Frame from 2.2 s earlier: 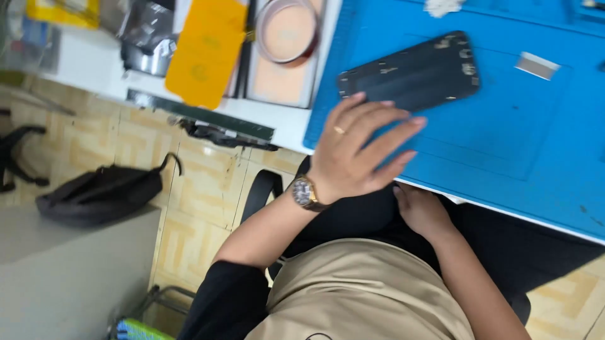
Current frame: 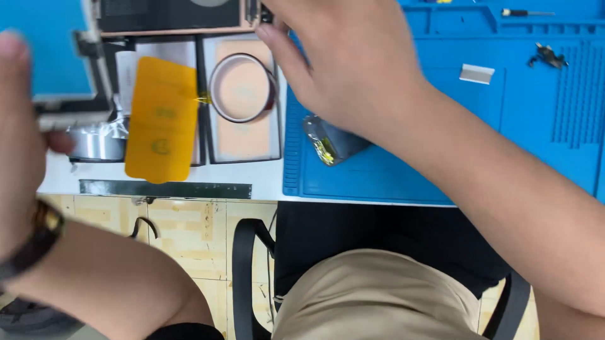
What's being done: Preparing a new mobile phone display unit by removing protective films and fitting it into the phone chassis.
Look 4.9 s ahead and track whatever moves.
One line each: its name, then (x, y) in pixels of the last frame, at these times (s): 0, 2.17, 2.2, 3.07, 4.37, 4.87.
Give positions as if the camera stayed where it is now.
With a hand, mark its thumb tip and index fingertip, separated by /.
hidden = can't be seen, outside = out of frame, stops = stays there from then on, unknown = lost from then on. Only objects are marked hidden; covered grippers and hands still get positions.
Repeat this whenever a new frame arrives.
new phone display with silver backplate: (57, 57) (435, 158) (433, 159) (427, 172) (433, 164) (433, 173)
blue protective film: (47, 47) (434, 161) (432, 161) (426, 175) (432, 165) (431, 177)
left hand: (18, 43)/(36, 64) (421, 181)/(416, 167) (421, 179)/(416, 166) (412, 187)/(407, 165) (412, 195)/(416, 183) (407, 217)/(397, 224)
right hand: (261, 28)/(271, 17) (484, 154)/(476, 132) (470, 160)/(457, 138) (434, 160)/(410, 143) (525, 174)/(522, 166) (460, 147)/(471, 138)

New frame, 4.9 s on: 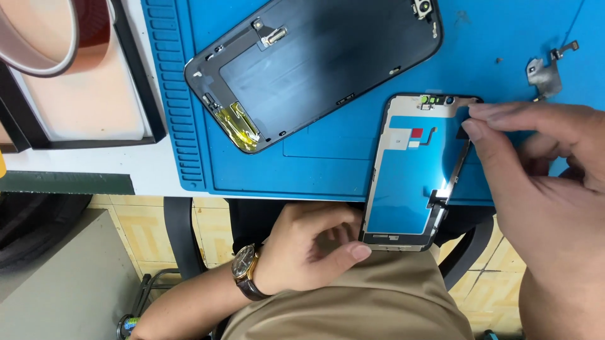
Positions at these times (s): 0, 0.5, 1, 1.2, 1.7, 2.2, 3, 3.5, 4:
new phone display with silver backplate: (418, 172) (418, 175) (420, 173) (418, 174) (425, 181) (489, 263) (473, 333) outside (307, 299)
blue protective film: (413, 178) (414, 179) (415, 180) (414, 181) (420, 185) (477, 269) (460, 339) outside (312, 302)
left hand: (367, 248)/(355, 241) (383, 233)/(371, 251) (381, 232)/(375, 247) (380, 234)/(377, 246) (380, 239)/(370, 253) (412, 308)/(402, 299) outside/(525, 311) outside/(348, 334) outside/(321, 114)
right hand: (470, 127)/(492, 115) (470, 121)/(492, 106) (472, 121)/(500, 91) (472, 120)/(500, 86) (497, 137)/(549, 92) (555, 246)/(557, 231) (527, 305)/(525, 250) (433, 330)/(408, 285) outside

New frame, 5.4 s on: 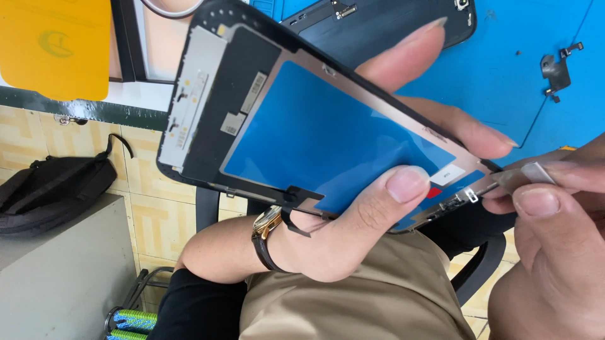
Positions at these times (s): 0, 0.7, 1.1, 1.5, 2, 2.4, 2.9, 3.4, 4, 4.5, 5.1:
new phone display with silver backplate: (321, 137) (321, 145) (327, 143) (331, 147) (337, 172) (336, 202) (337, 203) (334, 236) (363, 300) (340, 188) (354, 266)
blue protective film: (331, 144) (330, 152) (337, 149) (339, 153) (343, 178) (337, 204) (337, 206) (335, 238) (342, 206) (345, 190) (435, 211)
razor blade: (523, 178) (521, 179) (518, 182) (515, 186) (499, 220) (550, 215) (535, 219) (503, 256) (527, 266) (485, 232) (479, 212)
left hand: (429, 185)/(476, 147) (434, 191)/(472, 166) (434, 189)/(456, 169) (437, 187)/(483, 160) (448, 205)/(501, 165) (428, 217)/(493, 144) (409, 220)/(404, 121) (417, 242)/(411, 167) (472, 275)/(470, 269) (356, 267)/(413, 100) outside/(436, 192)
right hand: (535, 193)/(549, 167) (533, 191)/(540, 171) (528, 194)/(536, 175) (526, 194)/(528, 179) (521, 210)/(535, 200) (545, 219)/(561, 210) (525, 222)/(545, 216) (489, 258)/(526, 253) (474, 239)/(470, 238) (442, 215)/(471, 211) (448, 203)/(455, 207)

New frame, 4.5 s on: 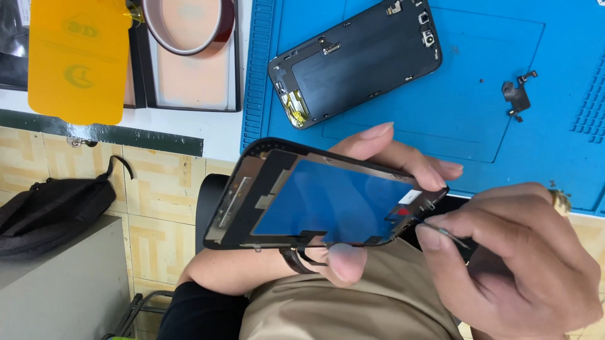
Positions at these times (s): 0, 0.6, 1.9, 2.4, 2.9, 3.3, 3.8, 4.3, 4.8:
new phone display with silver backplate: (326, 198) (338, 263) (399, 181) (383, 203) (303, 217) (295, 210) (215, 197) (314, 180) (345, 281)
blue protective film: (333, 202) (412, 220) (483, 175) (416, 140) (312, 84) (176, 12) (185, 42) stops
razor blade: (444, 232) (440, 216) hidden hidden hidden (207, 67) (409, 58) (598, 50) (592, 66)
left hand: (341, 264)/(381, 128) outside/(396, 198) (346, 262)/(452, 183) (328, 252)/(443, 182) (249, 257)/(362, 201) (248, 246)/(319, 215) (149, 237)/(284, 174) (253, 205)/(372, 152) outside/(375, 261)
right hand: (420, 224)/(443, 220) (424, 213)/(431, 216) (575, 143)/(560, 157) unknown

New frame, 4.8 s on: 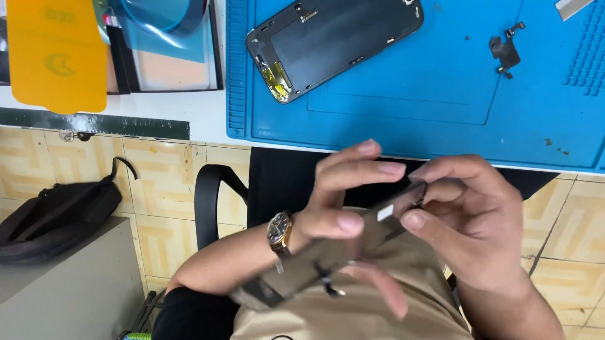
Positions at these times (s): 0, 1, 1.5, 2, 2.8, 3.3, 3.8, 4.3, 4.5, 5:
new phone display with silver backplate: (336, 250) (376, 191) (383, 197) (365, 199) stops
small black sensor flex cable: (505, 51) (505, 51) (492, 63) (445, 202) (416, 195) (400, 205) (374, 192) (373, 200) (384, 207) (393, 194)
left hand: (400, 315)/(355, 220) (370, 196)/(353, 203) (372, 198)/(364, 204) (358, 203)/(355, 160) (359, 199)/(359, 166) (371, 207)/(374, 181) (367, 201)/(370, 196) (368, 202)/(370, 199) (371, 210)/(372, 196) (373, 202)/(374, 168)
right hand: (406, 216)/(420, 181) (499, 71)/(537, 61) (494, 77)/(524, 63) (458, 202)/(458, 194) (425, 203)/(422, 192) (423, 212)/(438, 200) (405, 204)/(410, 196) (402, 209)/(398, 204) (407, 209)/(406, 204) (420, 197)/(423, 194)

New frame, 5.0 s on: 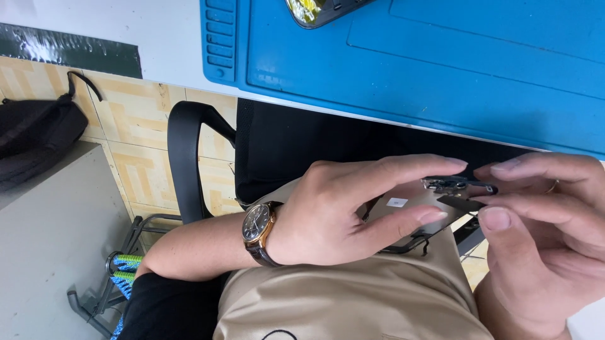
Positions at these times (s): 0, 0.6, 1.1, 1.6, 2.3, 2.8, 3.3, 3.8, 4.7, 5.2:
new phone display with silver backplate: (421, 210) (431, 218) (435, 220) (434, 222) (430, 210) (433, 213) (427, 210) (425, 215) (433, 219) (441, 218)
small black sensor flex cable: (458, 201) (464, 208) (465, 209) (460, 206) (458, 188) (464, 189) (459, 181) (457, 186) (468, 193) (470, 190)
left hand: (432, 217)/(449, 168) (425, 202)/(457, 183) (424, 203)/(459, 186) (426, 205)/(460, 177) (423, 188)/(452, 164) (456, 191)/(465, 174) (473, 187)/(454, 176) (467, 192)/(464, 181) (471, 201)/(449, 201) (469, 202)/(457, 197)
right hand: (488, 202)/(490, 196) (488, 207)/(496, 205) (487, 204)/(504, 216) (462, 207)/(485, 183) (508, 192)/(484, 169) (476, 189)/(485, 177) (492, 191)/(483, 170) (464, 201)/(471, 176) (484, 199)/(480, 183) (474, 187)/(483, 187)

